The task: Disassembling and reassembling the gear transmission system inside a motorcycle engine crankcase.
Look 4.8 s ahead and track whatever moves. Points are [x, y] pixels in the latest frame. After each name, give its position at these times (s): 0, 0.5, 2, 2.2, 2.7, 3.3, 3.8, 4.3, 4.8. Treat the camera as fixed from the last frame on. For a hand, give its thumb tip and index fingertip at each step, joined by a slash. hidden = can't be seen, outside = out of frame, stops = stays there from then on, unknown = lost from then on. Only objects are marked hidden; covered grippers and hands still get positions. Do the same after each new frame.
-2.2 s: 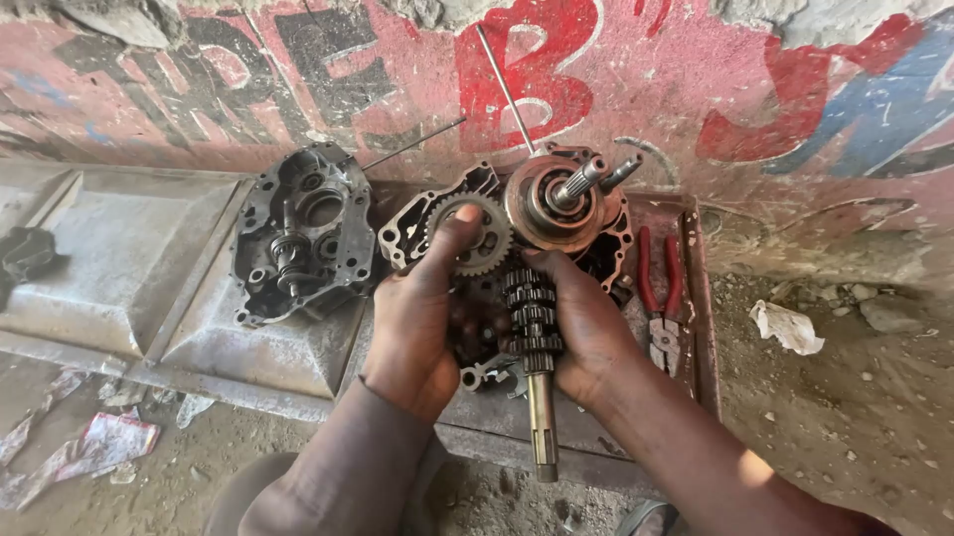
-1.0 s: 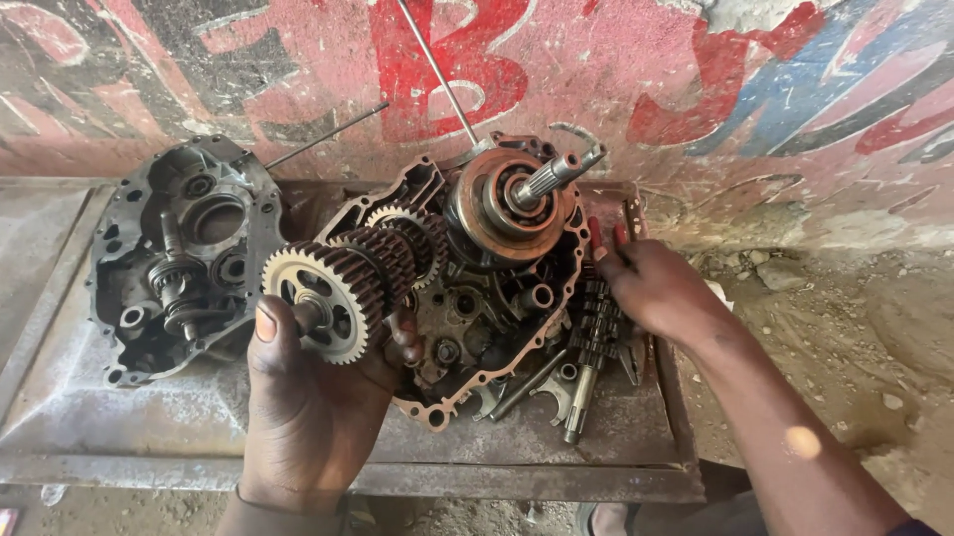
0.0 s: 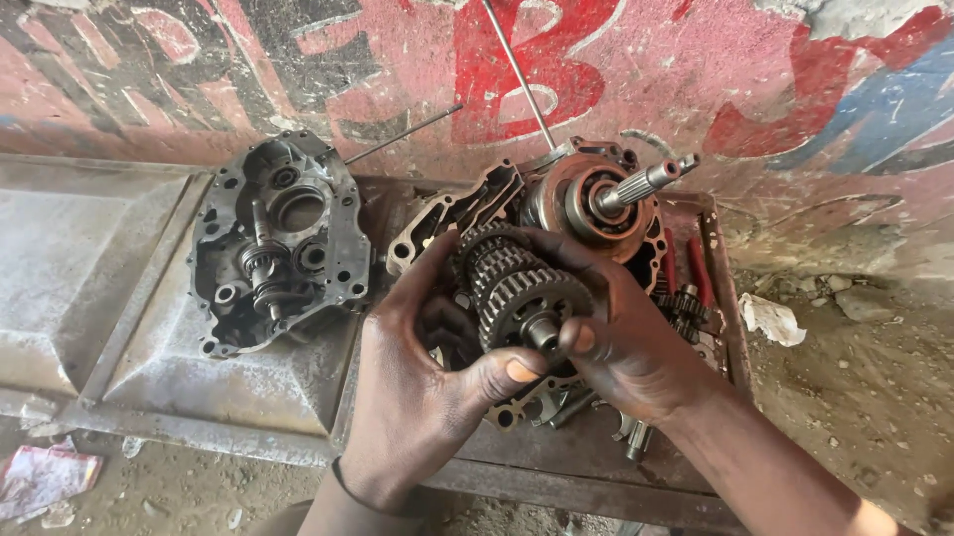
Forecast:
gear shaft with large perforated end gear: [516, 293] [534, 287] [645, 292] [652, 288] [540, 279] [506, 281] [492, 294] stops
left hand: [539, 360]/[456, 229] [307, 244]/[361, 248] [378, 233]/[435, 217] [382, 234]/[431, 218] [380, 236]/[434, 217] [381, 237]/[460, 233] [377, 242]/[449, 221] [395, 240]/[453, 225] [454, 259]/[463, 250]
right hand: [577, 338]/[501, 237] [576, 252]/[542, 251] [652, 241]/[548, 304] [654, 250]/[558, 300] [592, 245]/[537, 243] [538, 244]/[517, 241] [508, 258]/[488, 259] [499, 253]/[480, 252] [504, 255]/[480, 252]

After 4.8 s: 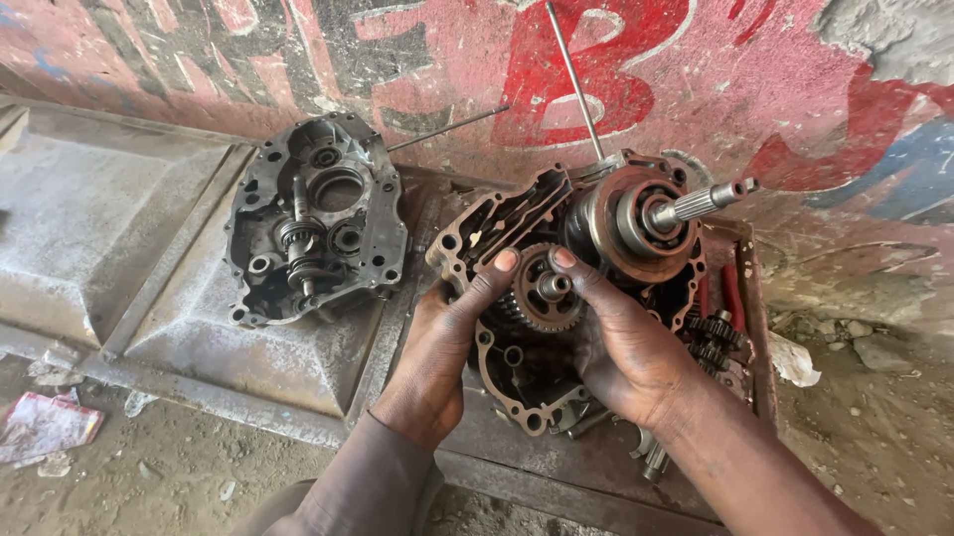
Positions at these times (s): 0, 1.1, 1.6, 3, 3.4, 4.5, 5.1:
left hand: [514, 255]/[510, 248] [528, 266]/[519, 230] [527, 268]/[517, 243] [511, 257]/[510, 245] [484, 247]/[540, 240] [484, 249]/[534, 242] [488, 253]/[534, 256]
right hand: [557, 257]/[525, 253] [560, 258]/[523, 250] [559, 263]/[525, 254] [527, 303]/[532, 273] [519, 304]/[539, 288] [548, 320]/[541, 236] [552, 319]/[556, 241]

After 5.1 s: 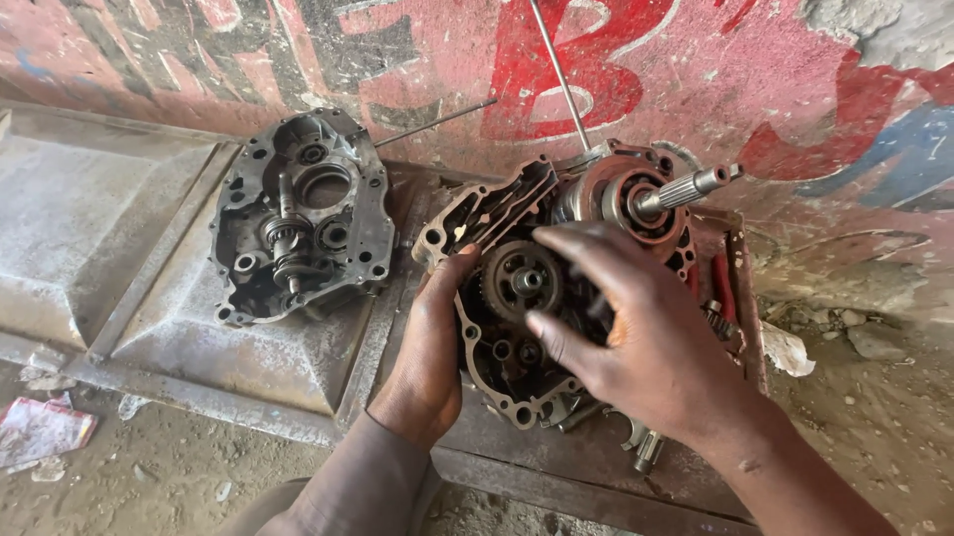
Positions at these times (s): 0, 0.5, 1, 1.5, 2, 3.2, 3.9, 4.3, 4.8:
gear shaft with large perforated end gear: [522, 281] [521, 283] [520, 285] [470, 304] stops
long splined shaft with gear cluster: [650, 447] [650, 447] [650, 447] [650, 447] [692, 375] [648, 333] [659, 381] [657, 391] [617, 383]
small pinion gear: hidden hidden hidden hidden hidden [634, 282] [667, 344] [658, 346] hidden
crankcase half with crankshaft: [555, 278] [554, 278] [558, 284] [562, 283] [561, 283] [533, 277] stops
left hand: [472, 248]/[519, 250] [475, 251]/[521, 249] [486, 254]/[525, 251] [454, 239]/[505, 224] [441, 253]/[442, 244] [623, 326]/[637, 327] [638, 356]/[661, 349] [624, 347]/[644, 344] [585, 364]/[630, 324]
right hand: [537, 314]/[540, 235] [510, 298]/[525, 288] [511, 302]/[556, 259] [711, 305]/[719, 315] [665, 393]/[696, 272] [706, 360]/[701, 221] [672, 361]/[645, 328] [673, 371]/[641, 334] [712, 272]/[701, 277]

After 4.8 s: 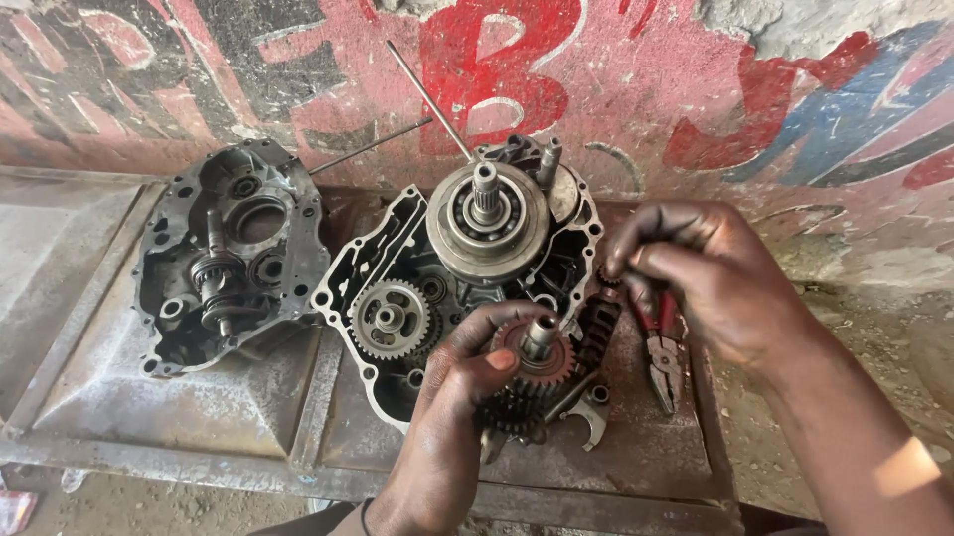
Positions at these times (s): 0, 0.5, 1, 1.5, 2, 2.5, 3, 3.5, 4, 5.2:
long splined shaft with gear cluster: [525, 381] [496, 375] [492, 377] [482, 363] [505, 374] [496, 368] [491, 370] [488, 366] [492, 366] [499, 375]
small pinion gear: hidden hidden hidden [591, 288] [562, 282] [527, 299] [522, 311] [560, 277] [544, 296] [522, 326]
left hand: [506, 365]/[553, 320] [472, 315]/[505, 293] [472, 313]/[512, 304] [465, 273]/[523, 263] [467, 318]/[519, 299] [469, 320]/[520, 290] [468, 316]/[526, 286] [471, 315]/[532, 301] [496, 334]/[526, 298] [495, 348]/[502, 311]
right hand: [629, 261]/[618, 266] [659, 305]/[606, 253] [658, 288]/[613, 226] [600, 258]/[589, 223] [591, 277]/[552, 251] [543, 315]/[503, 278] [546, 315]/[500, 290] [582, 293]/[558, 234] [556, 320]/[545, 240] [534, 327]/[491, 307]

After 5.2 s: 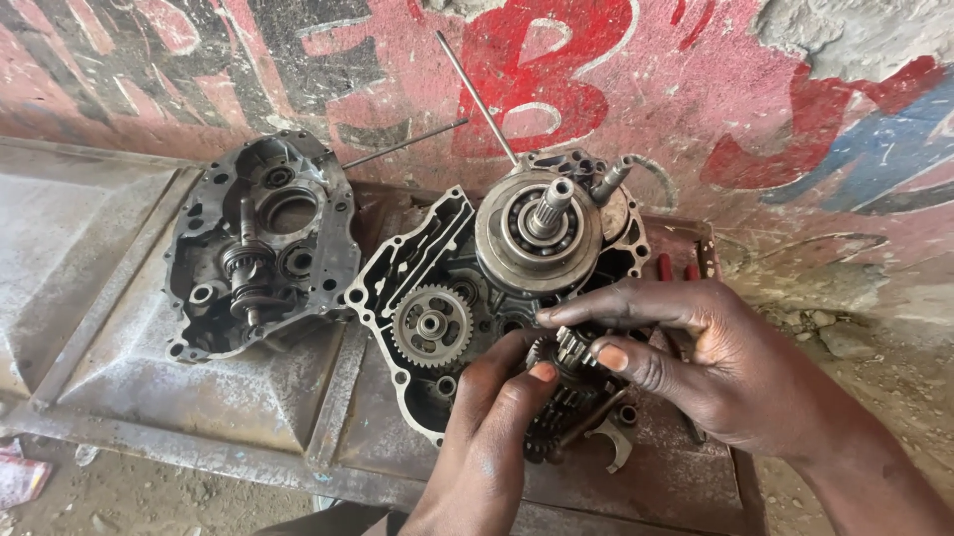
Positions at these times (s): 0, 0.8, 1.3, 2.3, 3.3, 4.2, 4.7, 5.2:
long splined shaft with gear cluster: [556, 402] [553, 403] [561, 407] [552, 391] [555, 399] [550, 406] [535, 394] [553, 378]
small pinion gear: [575, 348] [570, 347] [576, 359] [565, 336] [581, 354] [573, 357] [544, 319] [557, 296]
left hand: [540, 368]/[542, 327] [533, 368]/[532, 335] [538, 377]/[550, 349] [532, 346]/[544, 380] [539, 348]/[539, 397] [536, 347]/[543, 397] [521, 346]/[553, 343] [535, 399]/[572, 292]
right hand: [591, 352]/[540, 325] [586, 358]/[550, 327] [590, 375]/[550, 346] [566, 348]/[545, 316] [595, 362]/[549, 334] [589, 367]/[550, 321] [582, 343]/[547, 307] [559, 425]/[552, 272]

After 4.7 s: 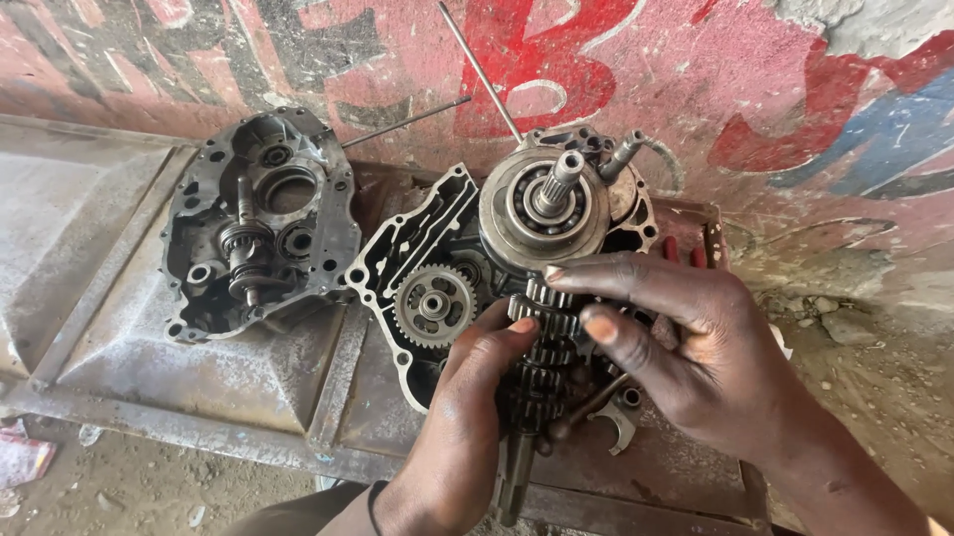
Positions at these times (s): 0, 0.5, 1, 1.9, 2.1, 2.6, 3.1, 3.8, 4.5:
long splined shaft with gear cluster: [538, 372] [558, 355] [548, 347] [379, 190] [396, 195] [394, 191] [404, 190] [432, 210] [450, 220]
small pinion gear: [549, 296] [562, 271] hidden hidden hidden hidden hidden hidden hidden
left hand: [525, 324]/[556, 321] [540, 375]/[577, 269] [564, 388]/[527, 262] [459, 225]/[450, 226] [467, 228]/[459, 208] [467, 217]/[449, 222] [475, 206]/[440, 204] [468, 202]/[456, 199] [478, 217]/[450, 219]
right hand: [588, 319]/[552, 283] [563, 403]/[557, 248] [570, 331]/[535, 263] [605, 237]/[549, 244] [602, 243]/[560, 232] [543, 273]/[480, 249] [527, 281]/[484, 253] [536, 285]/[505, 267] [556, 277]/[492, 256]

